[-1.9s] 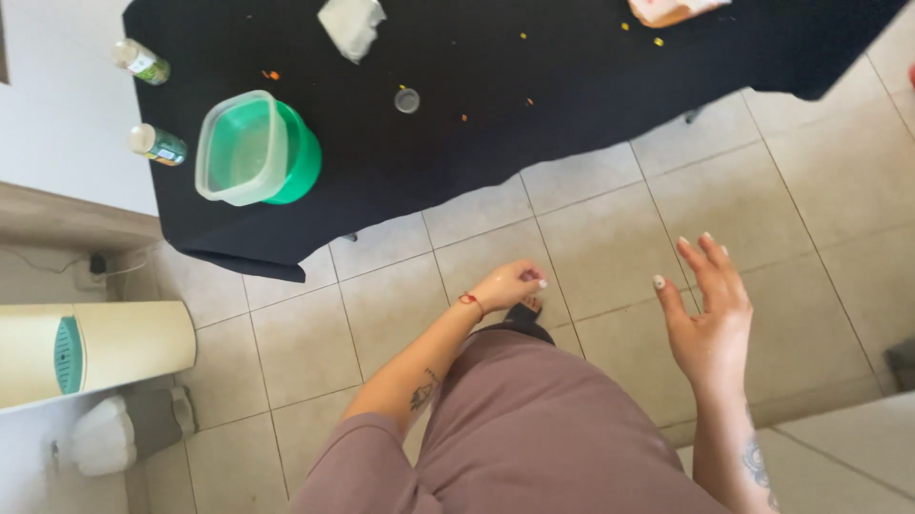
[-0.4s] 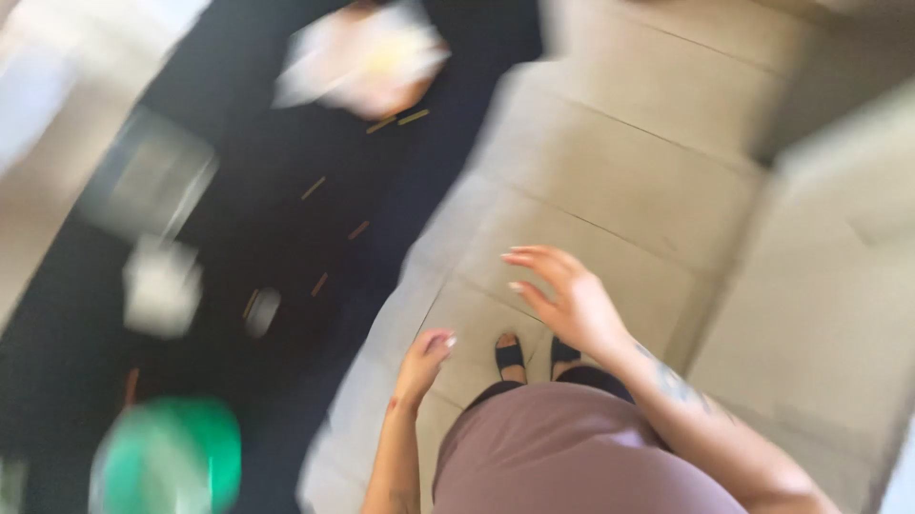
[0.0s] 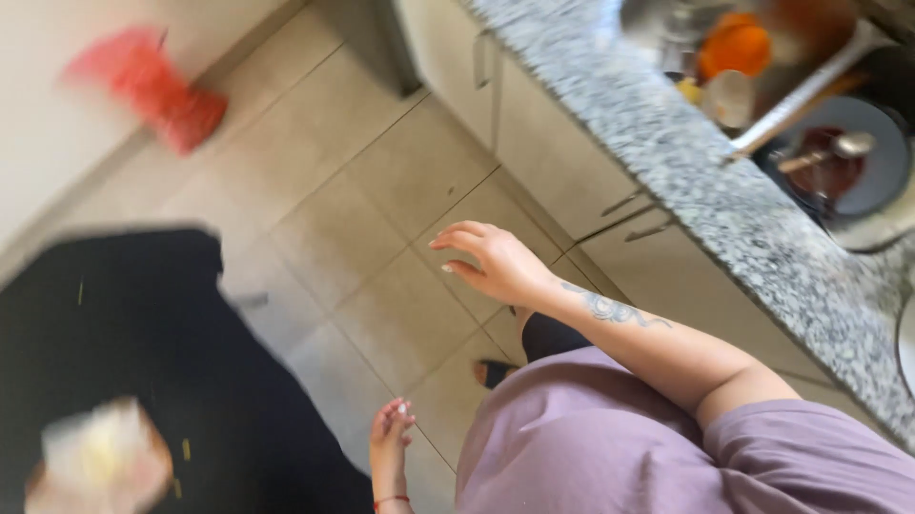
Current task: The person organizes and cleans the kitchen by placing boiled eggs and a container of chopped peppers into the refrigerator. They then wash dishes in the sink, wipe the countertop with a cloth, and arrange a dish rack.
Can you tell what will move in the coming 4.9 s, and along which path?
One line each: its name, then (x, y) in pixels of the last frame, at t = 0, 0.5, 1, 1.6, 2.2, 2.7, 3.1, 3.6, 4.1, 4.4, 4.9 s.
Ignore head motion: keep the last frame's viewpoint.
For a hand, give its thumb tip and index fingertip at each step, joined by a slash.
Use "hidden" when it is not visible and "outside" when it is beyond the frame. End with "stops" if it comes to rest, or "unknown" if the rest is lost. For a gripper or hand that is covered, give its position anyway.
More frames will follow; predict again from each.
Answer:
metal box grater: hidden hidden outside outside outside outside outside outside (865, 115) (886, 134) (877, 148)
black-handled peeler: hidden hidden outside outside outside (746, 77) (747, 105) stops
round blue plastic strainer: hidden outside outside outside outside outside outside (861, 141) (812, 149) stops
left hand: (402, 412)/(401, 402) (459, 210)/(458, 206) outside outside outside outside outside outside (814, 104)/(878, 103) (721, 97)/(749, 96) (658, 38)/(670, 39)
right hand: (448, 268)/(434, 251) (605, 41)/(599, 22) (691, 45)/(700, 32) (695, 45)/(713, 46) outside (737, 45)/(763, 53) outside (839, 96)/(873, 92) (872, 127)/(890, 132) (856, 142)/outside (716, 71)/(707, 63)

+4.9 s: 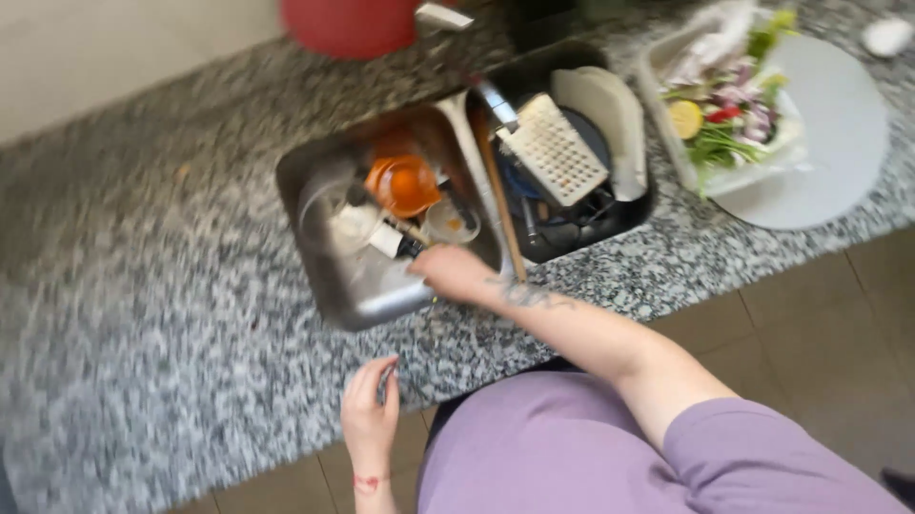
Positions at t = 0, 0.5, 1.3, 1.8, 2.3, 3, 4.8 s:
mustard yellow cloth: hidden hidden outside outside (449, 395) (184, 368) (55, 474)
left hand: (390, 371)/(396, 358) (469, 279)/(480, 270) (632, 247)/(644, 238) (668, 285)/(656, 258) outside outside outside
right hand: (429, 276)/(415, 275) (662, 232)/(652, 215) outside outside (479, 417)/(460, 410) (185, 408)/(151, 395) (42, 508)/outside

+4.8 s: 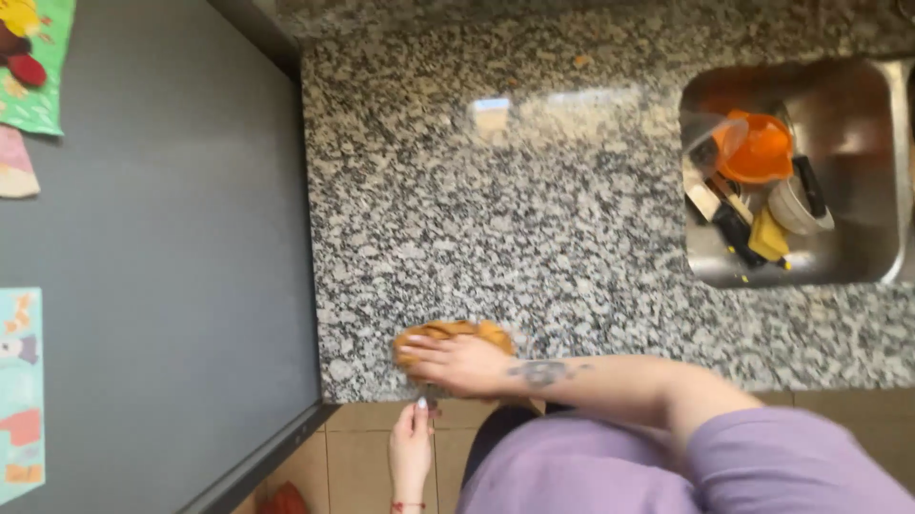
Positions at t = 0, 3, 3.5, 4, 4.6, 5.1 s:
mustard yellow cloth: (452, 344) (589, 49) (842, 23) (510, 326) (649, 222) (877, 298)
right hand: (436, 373)/(403, 362) (572, 59)/(545, 45) (815, 36)/outside (516, 354)/(485, 351) (616, 228)/(623, 193) (840, 295)/(837, 264)

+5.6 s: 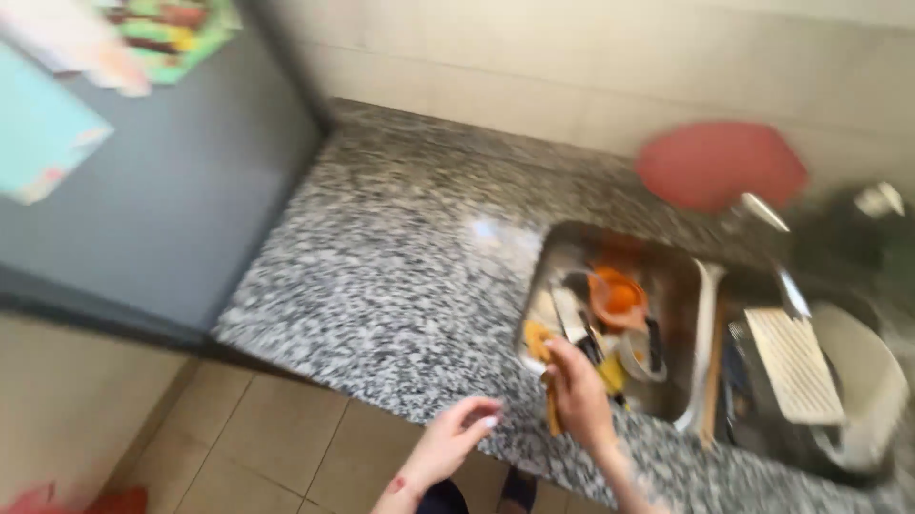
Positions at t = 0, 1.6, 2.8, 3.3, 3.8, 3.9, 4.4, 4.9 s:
mustard yellow cloth: (548, 368) (447, 267) (487, 288) (521, 320) (509, 350) (495, 335) (450, 382) (497, 394)
purple and white dish rack: hidden hidden hidden hidden (269, 139) (334, 177) (414, 237) (407, 278)
white plastic cutlery holder: hidden hidden hidden hidden hidden (338, 92) (417, 134) (376, 153)
small metal tea infuser: hidden hidden hidden hidden (260, 114) (325, 182) (421, 270) (433, 306)
right hand: (555, 371)/(550, 349) (417, 253)/(443, 221) (473, 296)/(488, 257) (514, 336)/(534, 300) (517, 297)/(492, 303) (488, 282)/(467, 268) (414, 316)/(440, 306) (438, 333)/(462, 298)

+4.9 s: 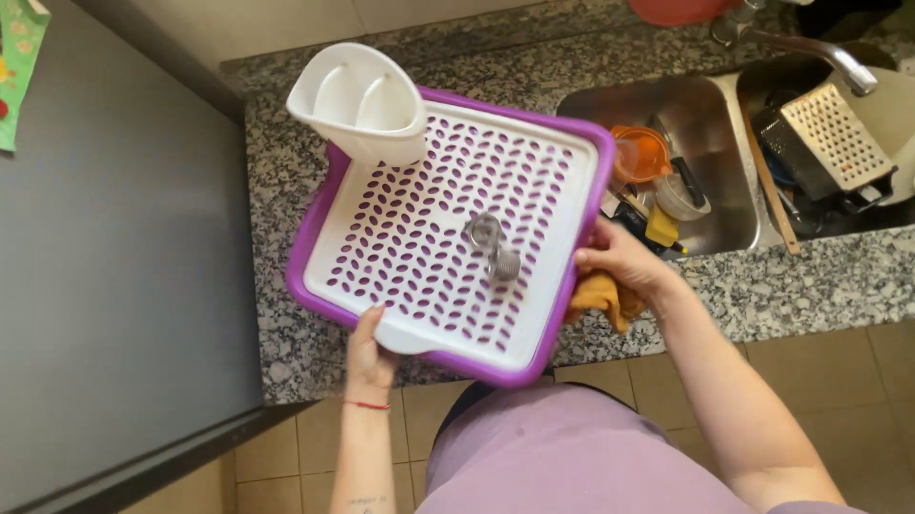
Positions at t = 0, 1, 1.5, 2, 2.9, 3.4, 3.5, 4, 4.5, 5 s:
mustard yellow cloth: (603, 298) (646, 372) (585, 362) (521, 319) stops
purple and white dish rack: (452, 233) (423, 153) (432, 150) stops
white plastic cutlery holder: (360, 103) (322, 88) (325, 89) (325, 88) (330, 93) (330, 91) (329, 91) (344, 95) stops
small metal tea infuser: (493, 247) (465, 158) (475, 153) stops
left hand: (386, 302)/(387, 293) (404, 235)/(412, 237) (402, 236)/(427, 259) (371, 243)/(367, 238) (271, 84)/(296, 107) (269, 78)/(289, 99) (267, 77)/(285, 97) (324, 52)/(307, 12) (307, 44)/(293, 13) (445, 276)/(452, 264)
right hand: (563, 274)/(557, 224) (630, 340)/(635, 316) (555, 340)/(557, 307) (553, 289)/(554, 263) (509, 216)/(506, 207) (505, 213)/(504, 204) (505, 212)/(504, 203) (508, 212)/(508, 205) (517, 215)/(526, 189) (478, 330)/(464, 302)

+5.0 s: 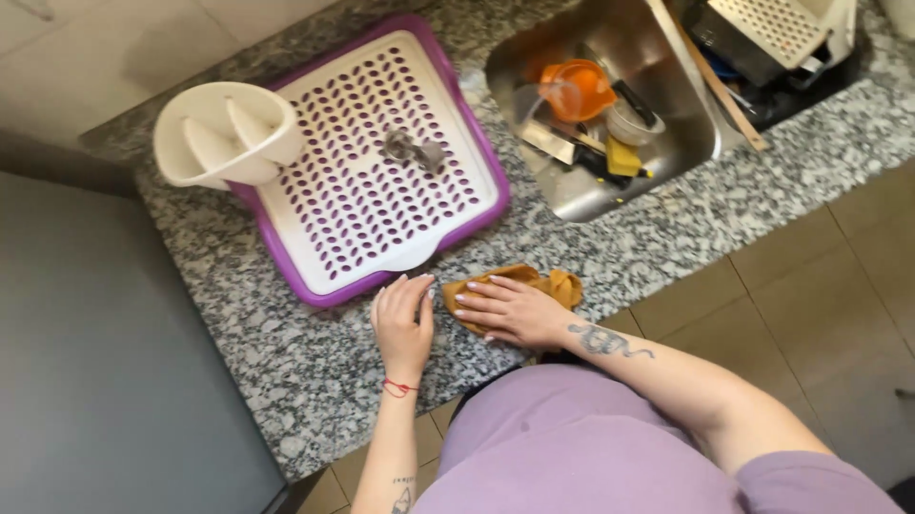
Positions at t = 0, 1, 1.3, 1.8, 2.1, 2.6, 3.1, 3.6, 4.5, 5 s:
mustard yellow cloth: (515, 297) (821, 158) (848, 139) (803, 97) (760, 107) (731, 111) (765, 81) (681, 224) (670, 218) (653, 226)
small metal tea infuser: (415, 150) (446, 106) (525, 8) outside outside stops
left hand: (429, 295)/(432, 281) (468, 115)/(462, 110) (548, 6)/outside outside outside outside (716, 147)/(719, 139) (665, 251)/(630, 221) (638, 251)/(632, 245) (645, 280)/(652, 278)
right hand: (482, 337)/(458, 314) (806, 151)/(797, 135) (843, 120)/(845, 99) outside (880, 17)/(866, 17) (848, 46)/(848, 37) outside (832, 135)/(810, 117) (813, 164)/(802, 152) (784, 204)/(766, 207)

